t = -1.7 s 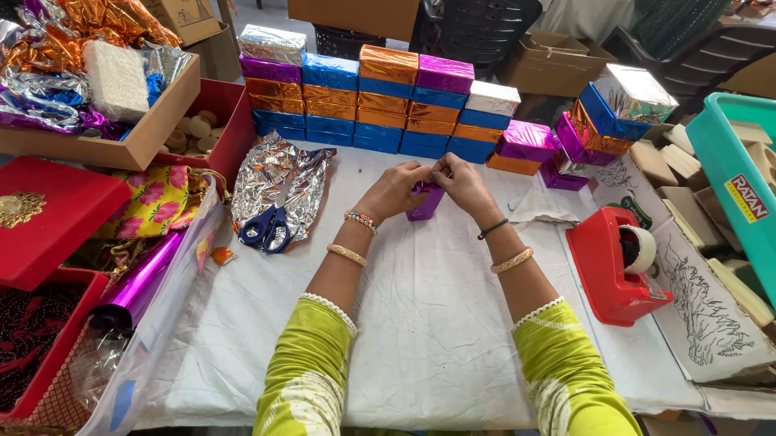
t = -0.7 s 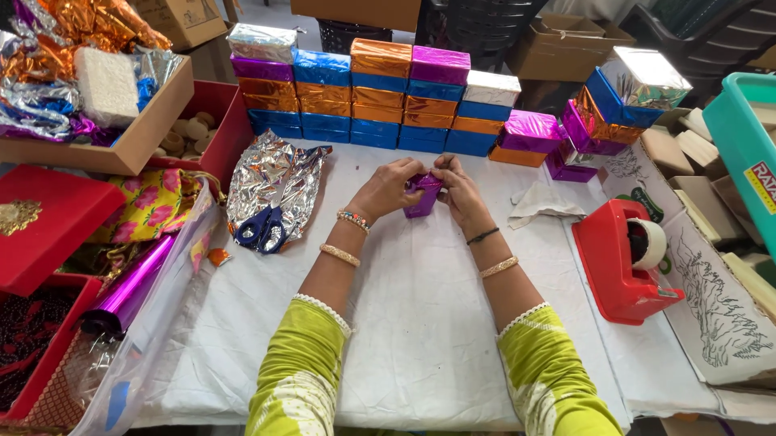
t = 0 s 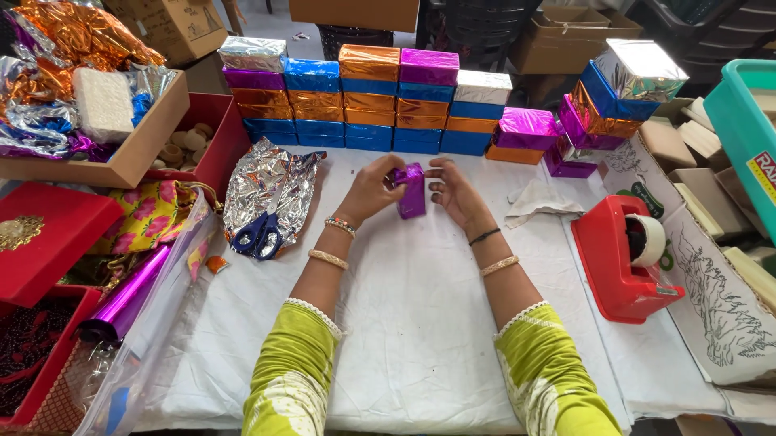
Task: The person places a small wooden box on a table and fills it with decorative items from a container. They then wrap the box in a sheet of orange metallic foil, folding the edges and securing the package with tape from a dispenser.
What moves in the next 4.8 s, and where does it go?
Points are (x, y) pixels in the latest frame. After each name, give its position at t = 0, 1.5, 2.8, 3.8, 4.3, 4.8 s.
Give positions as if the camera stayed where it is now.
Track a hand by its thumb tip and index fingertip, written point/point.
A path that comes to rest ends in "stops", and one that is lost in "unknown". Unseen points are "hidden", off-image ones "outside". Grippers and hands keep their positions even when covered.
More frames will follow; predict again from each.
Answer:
small purple foil-wrapped box: (411, 191) (406, 199) (401, 202) (310, 58) (316, 61) (317, 61)
left hand: (406, 185)/(402, 170) (394, 219)/(396, 184) (390, 218)/(390, 188) (287, 64)/(290, 30) (295, 64)/(299, 42) (300, 66)/(306, 43)
right hand: (442, 163)/(432, 164) (416, 199)/(414, 189) (426, 194)/(422, 173) (438, 185)/(429, 186) stops

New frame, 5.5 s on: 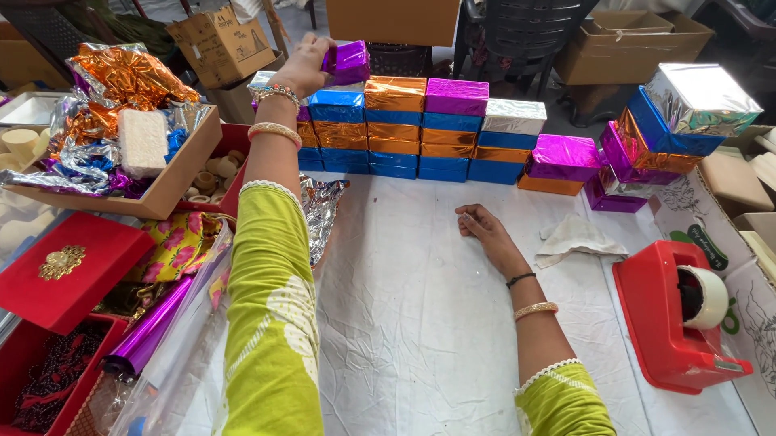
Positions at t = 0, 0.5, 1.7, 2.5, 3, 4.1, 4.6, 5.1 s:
small purple foil-wrapped box: (347, 63) (341, 80) (329, 79) stops
left hand: (325, 78)/(336, 44) (321, 90)/(337, 62) (297, 70)/(294, 72) (320, 88)/(312, 63) (258, 52)/(241, 40) (377, 227)/(346, 210) (375, 228)/(378, 221) (367, 214)/(355, 194)
right hand: (464, 215)/(455, 215) (465, 216)/(456, 216) (467, 216)/(457, 216) (468, 216)/(459, 216) (469, 217)/(461, 217) (521, 216)/(543, 205) (593, 217)/(595, 211) (552, 252)/(563, 225)

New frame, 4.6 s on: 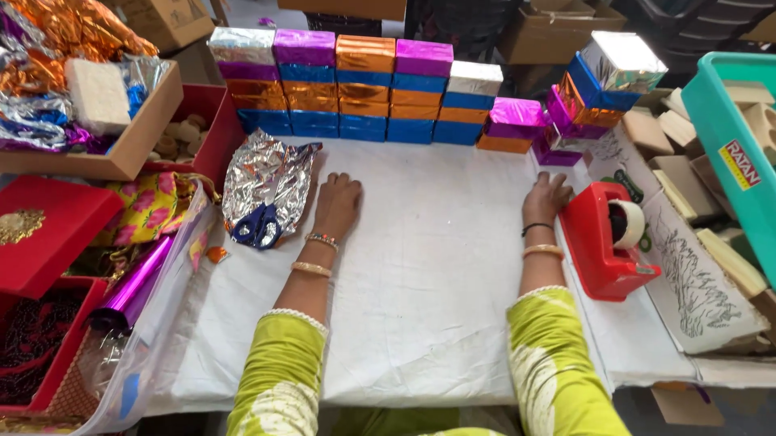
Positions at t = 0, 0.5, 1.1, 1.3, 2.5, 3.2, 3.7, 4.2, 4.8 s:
wooden box with swivel lid: hidden hidden hidden hidden hidden hidden (464, 148) (405, 195) (411, 206)
left hand: (356, 196)/(358, 190) (346, 184)/(334, 166) (344, 196)/(343, 190) (343, 197)/(343, 191) (334, 206)/(337, 194) (338, 203)/(342, 194) (375, 179)/(383, 175) (373, 183)/(355, 170) (370, 186)/(355, 179)
right hand: (540, 183)/(541, 178) (512, 209)/(521, 185) (680, 146)/(690, 152) (669, 200)/(666, 194) unknown

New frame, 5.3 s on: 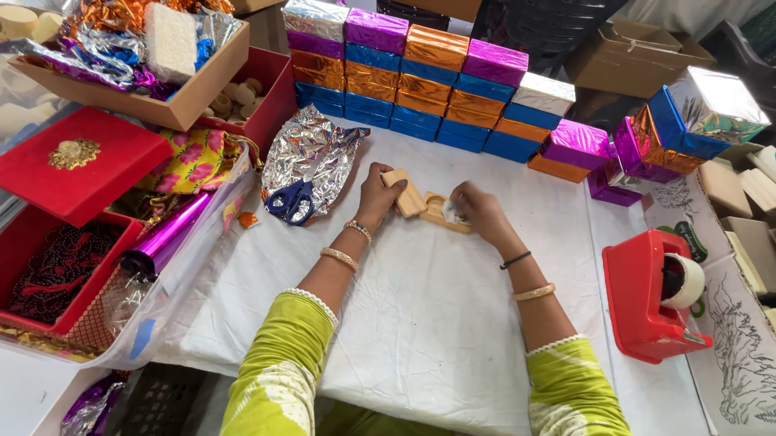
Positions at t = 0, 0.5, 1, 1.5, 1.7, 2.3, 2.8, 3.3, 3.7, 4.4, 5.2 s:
wooden box with swivel lid: (436, 213) (446, 218) (422, 211) (429, 211) (430, 209) (440, 199) (458, 200) (462, 192) (457, 203) (458, 222) (404, 213)
white wiping cloth: (455, 212) (471, 205) (445, 220) (455, 215) (457, 213) (463, 205) (485, 201) (510, 181) (510, 185) (442, 199) (443, 212)
left hand: (406, 182)/(393, 172) (411, 183)/(403, 178) (400, 207)/(409, 174) (404, 208)/(410, 170) (403, 203)/(405, 173) (415, 193)/(417, 172) (448, 188)/(433, 162) (411, 179)/(413, 168) (450, 239)/(462, 229) (431, 213)/(422, 192) (390, 161)/(388, 147)
right hand: (456, 205)/(455, 206) (464, 211)/(456, 206) (433, 233)/(439, 212) (443, 231)/(449, 212) (444, 226)/(449, 210) (443, 212)/(441, 187) (459, 198)/(460, 189) (463, 201)/(465, 189) (465, 208)/(468, 194) (442, 204)/(436, 196) (429, 218)/(425, 216)

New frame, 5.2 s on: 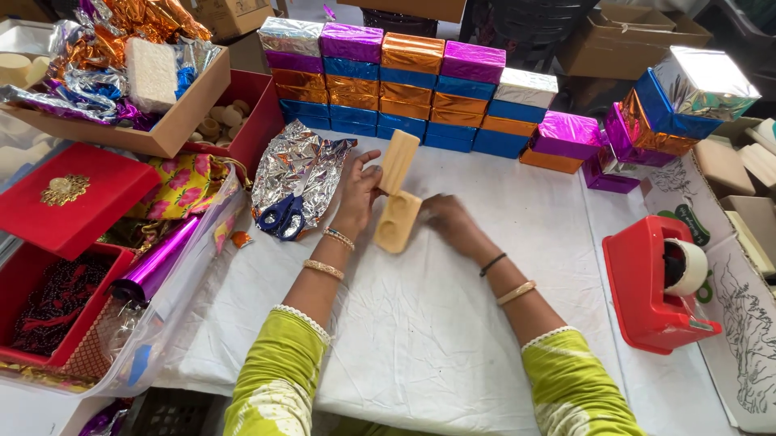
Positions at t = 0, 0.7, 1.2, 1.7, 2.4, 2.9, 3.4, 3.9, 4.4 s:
wooden box with swivel lid: (396, 218) (395, 232) (397, 236) (401, 241) (390, 245) stops
white wiping cloth: (424, 214) (525, 183) (473, 232) (570, 229) stops
left hand: (379, 168)/(377, 154) (403, 182)/(407, 166) (408, 187)/(413, 171) (419, 206)/(419, 177) (246, 106)/(240, 100) (236, 125)/(223, 120) (241, 122)/(231, 115) (230, 123)/(232, 116) (231, 118)/(235, 114)
right hand: (422, 221)/(418, 219) (517, 183)/(523, 170) (449, 206)/(451, 202) (501, 191)/(514, 180) (420, 215)/(413, 207) stops

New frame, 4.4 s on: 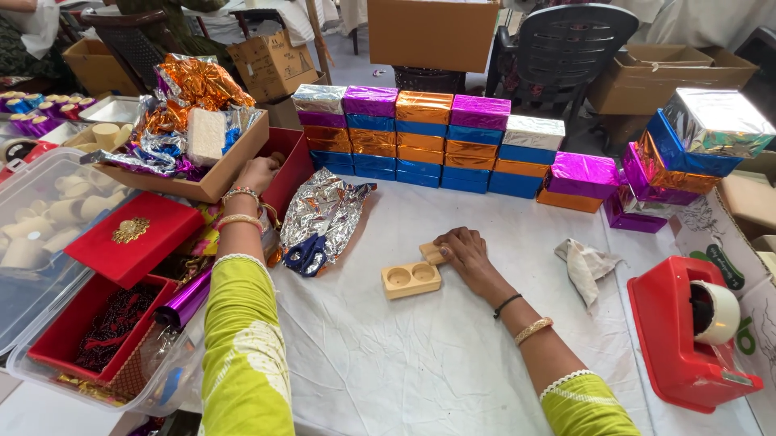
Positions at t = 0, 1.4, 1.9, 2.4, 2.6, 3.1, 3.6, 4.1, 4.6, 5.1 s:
white wiping cloth: (586, 266) (490, 232) (468, 265) (488, 240) (517, 278) stops
small round wooden disc: hidden (449, 215) (464, 236) (431, 319) (431, 319) (431, 319) (431, 319) (431, 319) (431, 319) (448, 323)
small round wooden insert: hidden hidden hidden (456, 230) (453, 234) (469, 239) (420, 271) stops
left hand: (275, 168)/(279, 164) (461, 225)/(459, 202) (478, 246)/(467, 221) (453, 219)/(448, 231) (451, 223)/(451, 232) (432, 215)/(436, 211) (421, 204)/(416, 206) (443, 219)/(439, 216) (458, 224)/(455, 225) (448, 343)/(466, 317)
right hand: (441, 248)/(435, 245) (504, 206)/(501, 201) (492, 209)/(469, 213) (493, 227)/(496, 231) (494, 249)/(500, 240) (468, 233)/(469, 228) (422, 266)/(424, 259) (444, 233)/(450, 224) (464, 230)/(469, 220) (566, 240)/(556, 221)

